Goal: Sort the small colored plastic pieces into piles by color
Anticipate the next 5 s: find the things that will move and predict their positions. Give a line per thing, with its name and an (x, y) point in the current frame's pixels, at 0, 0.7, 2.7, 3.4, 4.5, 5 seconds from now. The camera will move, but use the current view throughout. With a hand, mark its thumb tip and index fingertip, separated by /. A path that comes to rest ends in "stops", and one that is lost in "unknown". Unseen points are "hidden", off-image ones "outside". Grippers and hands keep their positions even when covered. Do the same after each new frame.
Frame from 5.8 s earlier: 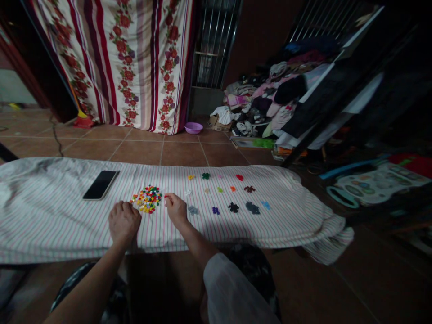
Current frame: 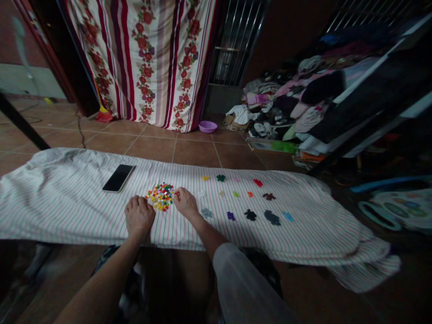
small red plastic piece: (175, 193) (185, 186) (256, 178) hidden hidden hidden
right hand: (177, 196)/(175, 195) (186, 188)/(184, 187) (257, 181)/(253, 180) (171, 193)/(166, 194) (166, 195)/(164, 193) (167, 196)/(167, 194)

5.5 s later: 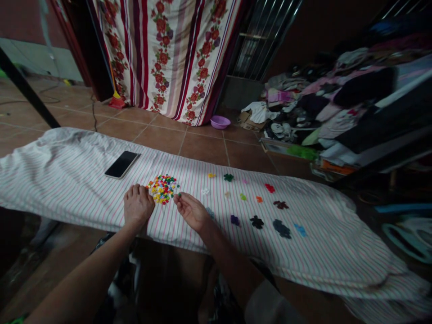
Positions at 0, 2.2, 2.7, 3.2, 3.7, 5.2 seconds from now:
small green plastic piece: (179, 196) (181, 207) (192, 196) (224, 182) (233, 179) hidden
right hand: (180, 196)/(182, 195) (181, 207)/(179, 205) (192, 196)/(193, 194) (224, 181)/(223, 180) (237, 181)/(232, 179) (183, 189)/(178, 188)

